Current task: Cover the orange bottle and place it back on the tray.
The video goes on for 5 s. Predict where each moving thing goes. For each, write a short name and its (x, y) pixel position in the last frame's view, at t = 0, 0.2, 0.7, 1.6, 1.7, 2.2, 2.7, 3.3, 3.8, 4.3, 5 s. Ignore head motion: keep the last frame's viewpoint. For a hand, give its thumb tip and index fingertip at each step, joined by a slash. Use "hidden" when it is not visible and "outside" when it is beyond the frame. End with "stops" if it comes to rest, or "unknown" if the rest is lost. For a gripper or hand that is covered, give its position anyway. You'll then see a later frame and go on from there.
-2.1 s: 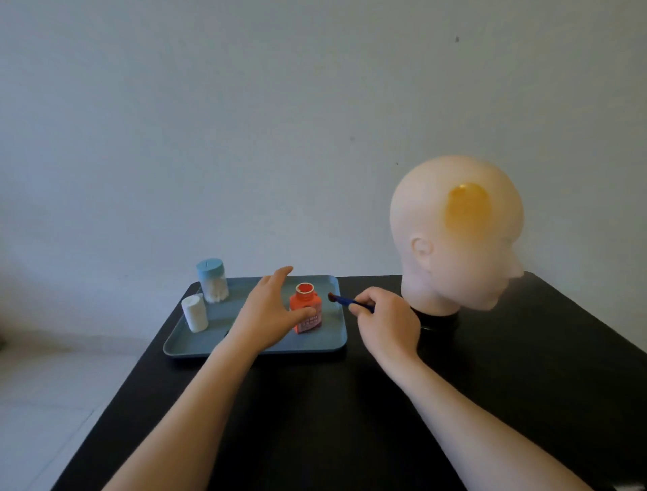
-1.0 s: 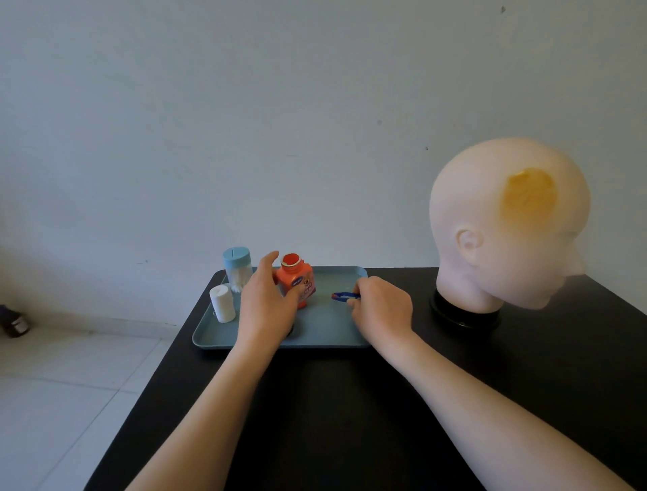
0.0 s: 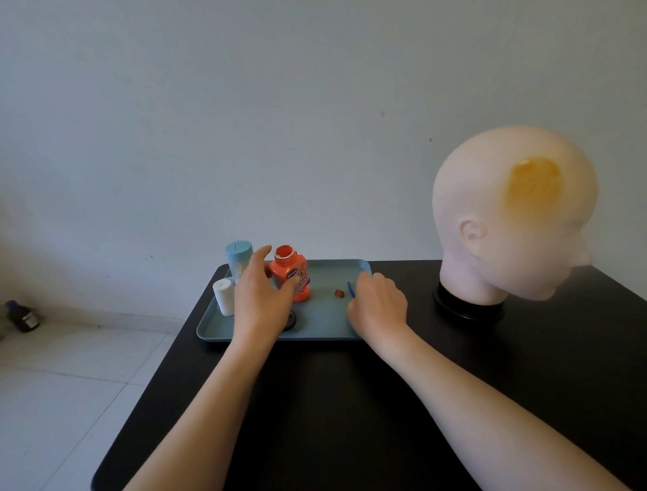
orange bottle: (289, 271) (283, 272) (275, 269) (315, 263) (324, 261) (346, 270) (346, 273) stops
orange bottle cap: (302, 294) (302, 294) (302, 294) (359, 267) (373, 267) (387, 258) (376, 264) (373, 267) stops
blue plastic tweezers: (352, 291) (350, 290) (353, 296) (359, 307) stops
left hand: (294, 275)/(269, 243) (290, 275)/(264, 245) (283, 272)/(256, 244) (321, 265)/(298, 240) (331, 265)/(307, 240) (354, 280)/(337, 259) (360, 288)/(347, 259) (359, 288)/(347, 261) (360, 290)/(349, 263) stops
right hand: (365, 297)/(364, 294) (360, 297)/(360, 293) (306, 291)/(318, 274) (357, 273)/(359, 267) (366, 272)/(371, 255) (379, 267)/(382, 242) (372, 274)/(372, 248) (370, 275)/(365, 249) (369, 278)/(369, 253) (368, 278)/(369, 259) (363, 282)/(369, 251)

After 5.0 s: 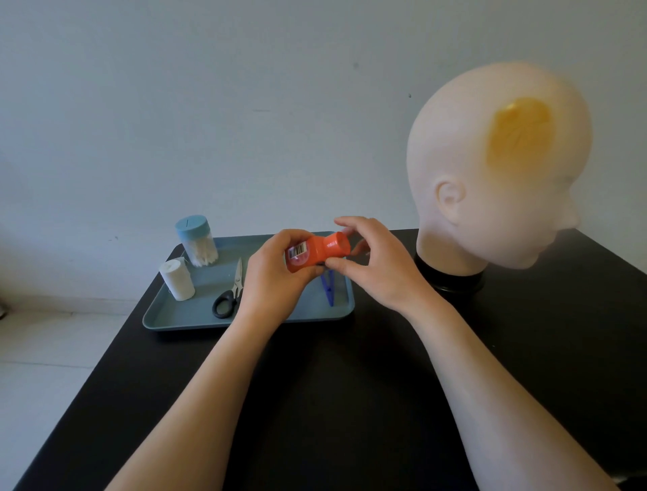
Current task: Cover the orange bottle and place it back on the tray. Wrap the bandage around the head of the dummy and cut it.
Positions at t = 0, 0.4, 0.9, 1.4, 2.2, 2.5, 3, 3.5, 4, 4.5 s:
orange bottle: (307, 251) (310, 255) (310, 239) (269, 220) (268, 240) stops
orange bottle cap: (338, 244) (340, 244) (317, 215) (270, 195) (267, 219) stops
white bandage roll: (177, 279) (177, 279) (177, 279) (177, 279) (177, 279) (177, 279) (177, 279) (180, 275) (249, 234) (340, 226)
left hand: (326, 267)/(313, 239) (328, 271)/(315, 243) (313, 244)/(295, 222) (260, 220)/(249, 203) (249, 254)/(266, 233) (247, 239)/(248, 209) (154, 265)/(146, 236) (152, 295)/(162, 267) (216, 224)/(229, 225) (325, 215)/(330, 221)
right hand: (327, 257)/(334, 221) (330, 250)/(335, 237) (334, 234)/(333, 219) (301, 235)/(271, 223) (293, 243)/(271, 243) (296, 235)/(283, 223) (214, 278)/(203, 258) (182, 279)/(186, 272) (244, 234)/(239, 227) (345, 225)/(329, 212)

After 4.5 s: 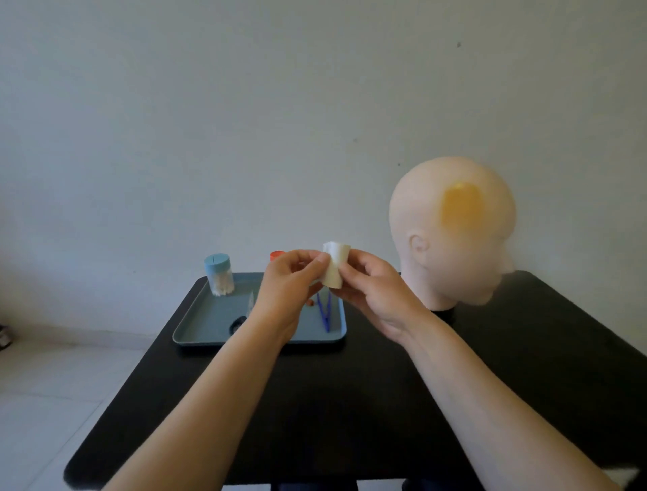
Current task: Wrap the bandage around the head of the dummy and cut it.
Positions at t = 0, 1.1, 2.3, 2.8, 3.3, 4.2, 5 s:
white bandage roll: (335, 264) (450, 238) (535, 217) (543, 219) (548, 211) (537, 221) (561, 207)
left hand: (324, 256)/(327, 261) (364, 215)/(369, 214) (371, 194)/(374, 194) (377, 197)/(379, 197) (382, 198)/(385, 201) (386, 186)/(387, 187) (489, 159)/(437, 175)
right hand: (338, 263)/(327, 254) (427, 227)/(449, 213) (513, 193)/(534, 182) (522, 196)/(528, 190) (527, 201)/(525, 197) (513, 210)/(527, 205) (531, 194)/(542, 188)

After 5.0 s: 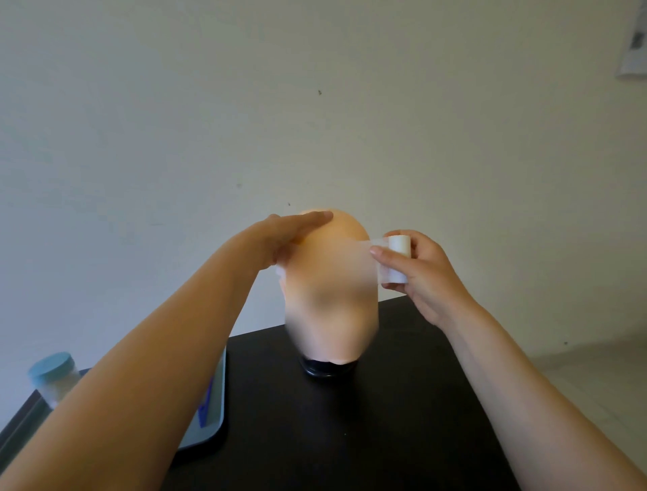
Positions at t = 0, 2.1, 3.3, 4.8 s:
white bandage roll: (398, 258) (409, 270) (424, 278) (401, 290)
mannequin head: (329, 288) (339, 298) (331, 302) (320, 318)
left hand: (334, 214)/(302, 226) (399, 229)/(372, 241) (386, 233)/(380, 239) (372, 224)/(325, 220)
right hand: (372, 249)/(383, 239) (378, 273)/(384, 263) (395, 270)/(398, 265) (369, 289)/(393, 281)

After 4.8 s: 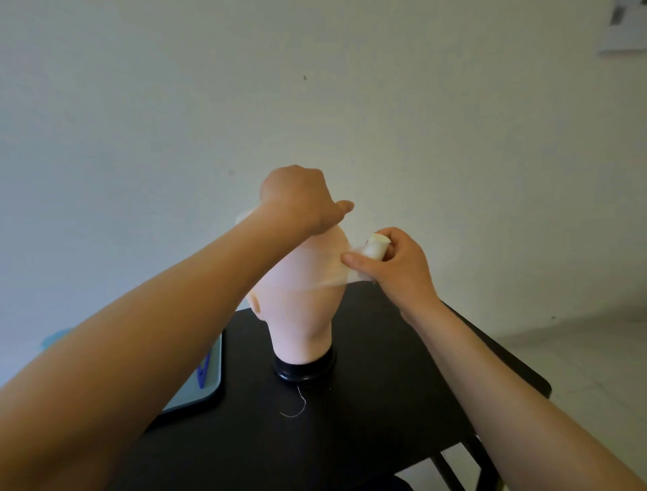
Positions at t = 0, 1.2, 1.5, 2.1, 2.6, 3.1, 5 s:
white bandage roll: (373, 254) (315, 255) (319, 251) (323, 247) (326, 243) (327, 244) (271, 253)
mannequin head: (299, 278) (274, 268) (275, 264) (279, 259) (282, 259) (286, 256) (291, 249)
left hand: (347, 196)/(306, 195) (289, 240)/(295, 185) (272, 241)/(292, 189) (266, 233)/(297, 190) (283, 240)/(300, 187) (275, 238)/(308, 188) (273, 255)/(265, 247)
right hand: (344, 253)/(367, 247) (290, 256)/(300, 246) (298, 246)/(304, 252) (300, 239)/(313, 242) (303, 241)/(317, 243) (303, 246)/(309, 244) unknown

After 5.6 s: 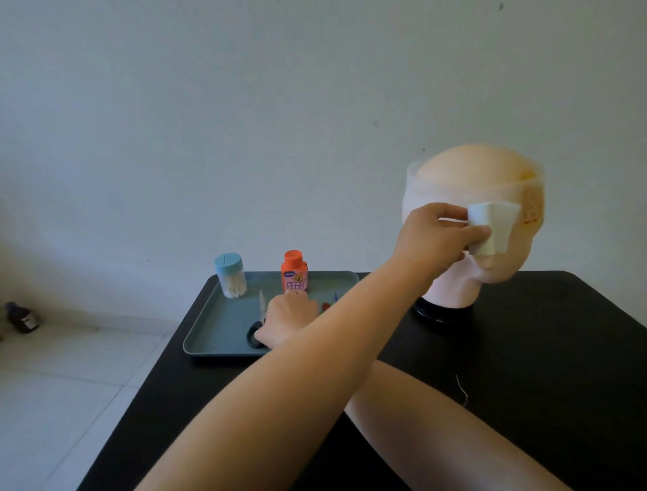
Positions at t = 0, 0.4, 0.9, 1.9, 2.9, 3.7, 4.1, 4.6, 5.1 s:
white bandage roll: (481, 228) (475, 224) (474, 222) (462, 213) (458, 221) (457, 227) (458, 230) (456, 235) (441, 237)
black-handled scissors: (314, 326) (349, 323) (399, 320) (496, 298) (483, 276) (486, 265) (482, 257) (483, 251) (473, 260)
left hand: (484, 233)/(469, 221) (476, 228)/(464, 217) (487, 218)/(470, 218) (472, 207)/(461, 210) (463, 215)/(461, 217) (463, 221)/(454, 217) (463, 223)/(454, 219) (460, 230)/(453, 224) (443, 232)/(439, 229)

